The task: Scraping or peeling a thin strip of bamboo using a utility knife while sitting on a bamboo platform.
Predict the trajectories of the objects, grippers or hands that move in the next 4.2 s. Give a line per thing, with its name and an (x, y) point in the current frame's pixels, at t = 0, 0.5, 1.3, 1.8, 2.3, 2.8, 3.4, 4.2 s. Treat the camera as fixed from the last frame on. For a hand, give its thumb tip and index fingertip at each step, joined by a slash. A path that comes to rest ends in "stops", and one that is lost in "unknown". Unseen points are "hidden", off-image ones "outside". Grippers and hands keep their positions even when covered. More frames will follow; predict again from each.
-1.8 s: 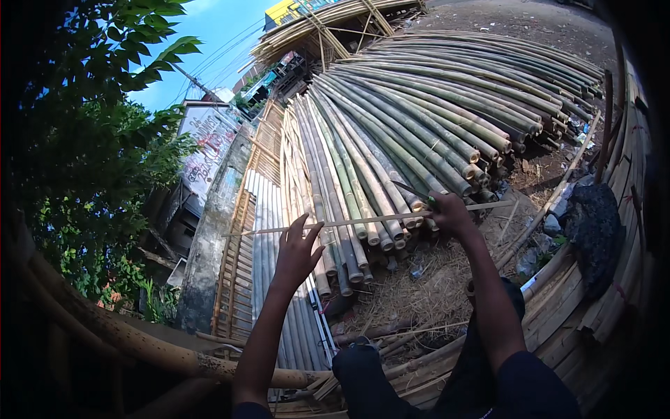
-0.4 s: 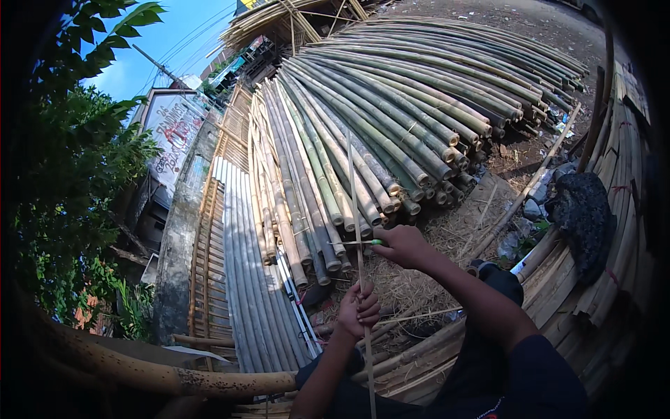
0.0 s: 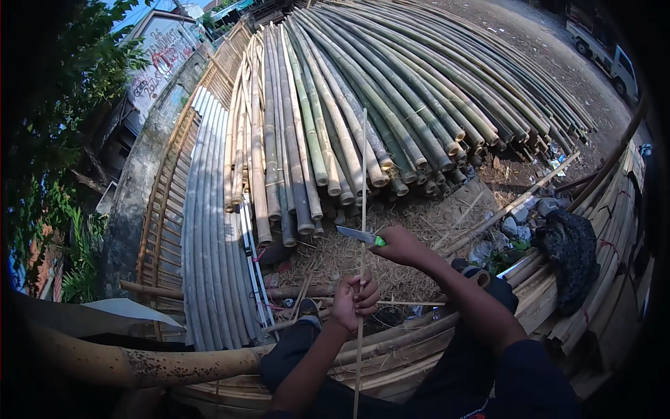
thin bamboo strip: (362, 267) (363, 280) (370, 279) (362, 276) (400, 289) (385, 285) (381, 316) (381, 297)
green-handled knife: (374, 240) (368, 273) (397, 210) (367, 264) (413, 193) (396, 218) (417, 185) (386, 252)
left hand: (357, 274)/(358, 283) (361, 284)/(362, 292) (361, 289)/(365, 302) (357, 278)/(362, 294) (391, 308)/(394, 324) (382, 311)/(389, 327) (372, 377)/(376, 389) (374, 293)/(383, 309)
right hand: (372, 249)/(378, 245) (372, 276)/(377, 272) (395, 215)/(404, 217) (370, 264)/(376, 260) (410, 200)/(415, 202) (398, 220)/(402, 219) (413, 193)/(422, 195) (388, 256)/(393, 248)

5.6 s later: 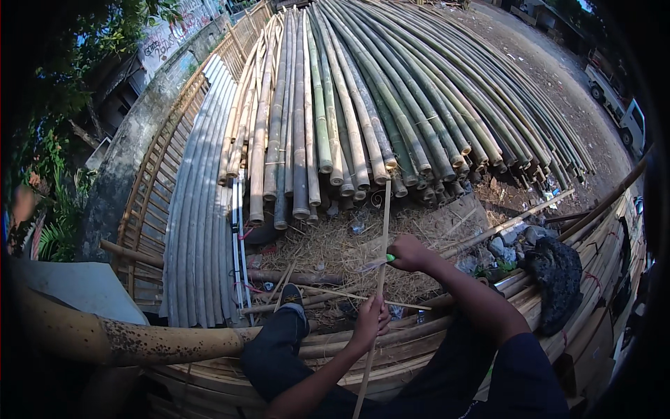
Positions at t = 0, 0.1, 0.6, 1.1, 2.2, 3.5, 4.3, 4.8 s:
thin bamboo strip: (378, 300) (388, 303) (383, 292) (384, 294) (400, 298) (427, 300) (377, 288) (422, 303)
green-handled knife: (386, 259) (400, 232) (402, 233) (402, 227) (438, 198) (447, 193) (390, 226) (459, 188)
left hand: (379, 292)/(382, 306) (387, 301)/(389, 315) (377, 287)/(381, 301) (379, 292)/(384, 308) (394, 301)/(395, 315) (410, 320)/(409, 335) (376, 287)/(379, 302) (410, 320)/(409, 335)
right hand: (386, 255)/(393, 251) (405, 229)/(410, 229) (399, 235)/(409, 235) (404, 226)/(409, 225) (431, 203)/(437, 207) (445, 195)/(450, 200) (391, 230)/(396, 229) (457, 189)/(464, 193)

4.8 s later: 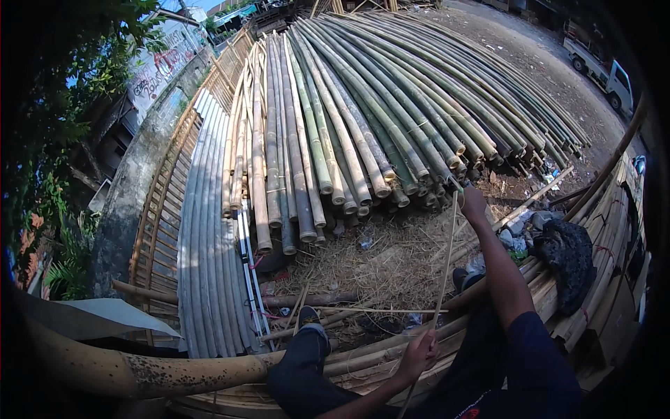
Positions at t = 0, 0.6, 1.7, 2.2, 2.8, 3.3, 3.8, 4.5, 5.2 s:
thin bamboo strip: (438, 307) (402, 299) (378, 295) (402, 295) (404, 300) (394, 294) (385, 293) (397, 297) (402, 293)
green-handled knife: (461, 190) (412, 219) (429, 198) (414, 210) (417, 194) (418, 196) (416, 229) (402, 233) (409, 229)
left hand: (427, 325)/(428, 339) (397, 302)/(402, 316) (378, 295)/(385, 306) (398, 298)/(406, 308) (403, 306)/(409, 316) (393, 292)/(404, 286) (382, 254)/(387, 272) (398, 265)/(404, 284) (398, 261)/(404, 278)
right hand: (459, 190)/(466, 194) (410, 221)/(415, 221) (427, 205)/(435, 207) (409, 214)/(414, 215) (419, 197)/(422, 199) (405, 198)/(411, 211) (400, 232)/(411, 240) (411, 218)/(417, 219) (408, 226)/(412, 225)

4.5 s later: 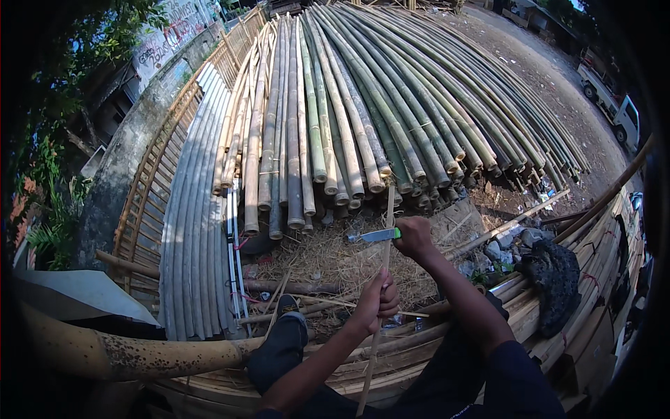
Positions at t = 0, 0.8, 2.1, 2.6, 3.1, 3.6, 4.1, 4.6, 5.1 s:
green-handled knife: (392, 234) (400, 231) (396, 243) (439, 185) (392, 244) (397, 219) (454, 192) (411, 213) (452, 189)
left hand: (384, 267)/(388, 287) (384, 263)/(389, 281) (381, 254)/(384, 274) (394, 260)/(396, 281) (372, 253)/(377, 272) (385, 246)/(389, 265) (382, 251)/(386, 270) (391, 260)/(393, 280) (385, 269)/(390, 284)
right hand: (403, 220)/(408, 222) (399, 228)/(403, 227) (394, 243)/(399, 240) (436, 186)/(439, 193) (393, 246)/(399, 243) (400, 218)/(402, 215) (446, 191)/(452, 199) (410, 213)/(415, 211) (445, 191)/(452, 197)

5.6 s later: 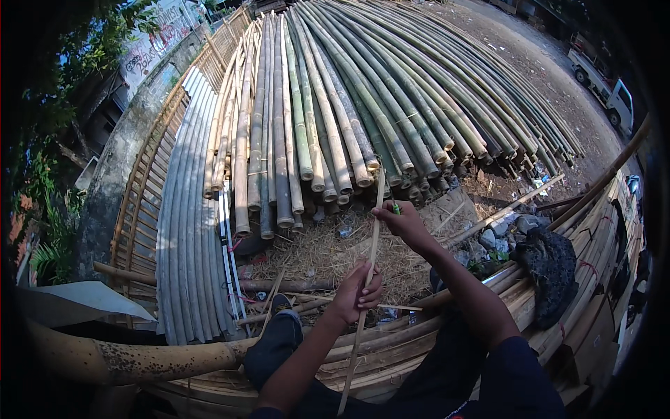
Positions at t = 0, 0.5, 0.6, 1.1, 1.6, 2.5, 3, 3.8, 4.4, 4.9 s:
thin bamboo strip: (366, 293) (353, 291) (352, 292) (372, 297) (344, 299) (357, 293) (352, 292) (358, 299) (399, 307) (349, 296)
green-handled knife: (395, 206) (359, 256) (358, 255) (414, 181) (394, 207) (395, 209) (354, 257) (364, 247) (434, 183) (370, 219)
left hand: (365, 259)/(374, 268) (357, 258)/(362, 266) (354, 260)/(361, 268) (376, 277)/(379, 289) (339, 259)/(347, 274) (352, 263)/(360, 276) (347, 265)/(355, 278) (352, 267)/(359, 280) (398, 297)/(401, 310) (344, 254)/(354, 264)
right hand: (376, 206)/(379, 221) (365, 258)/(370, 253) (363, 256)/(369, 251) (416, 186)/(421, 186) (387, 211)/(396, 212) (390, 213)/(400, 216) (360, 255)/(362, 249) (367, 246)/(372, 242) (431, 185)/(437, 189) (362, 225)/(376, 225)

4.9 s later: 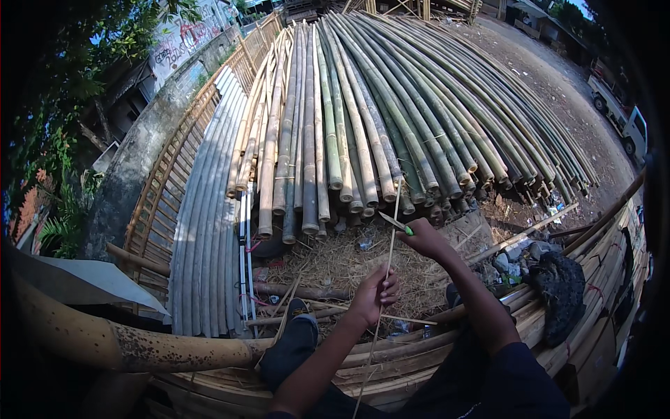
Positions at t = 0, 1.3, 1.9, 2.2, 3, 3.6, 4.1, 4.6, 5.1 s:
thin bamboo strip: (382, 300) (391, 299) (417, 309) (388, 300) (404, 310) (394, 295) (416, 302) (395, 292) (395, 293)
green-handled knife: (405, 228) (409, 240) (445, 201) (422, 213) (452, 200) (396, 261) (466, 191) (402, 255) (425, 229)
left hand: (381, 259)/(390, 269) (395, 269)/(399, 283) (421, 294)/(420, 308) (387, 266)/(400, 279) (403, 288)/(405, 306) (393, 268)/(399, 284) (419, 290)/(420, 306) (394, 274)/(399, 289) (394, 266)/(399, 282)
right hand: (398, 233)/(410, 235) (405, 244)/(412, 242) (449, 207)/(453, 209) (417, 214)/(425, 219) (445, 200)/(449, 208) (399, 261)/(405, 258) (459, 194)/(462, 200) (404, 253)/(406, 248) (419, 232)/(429, 232)

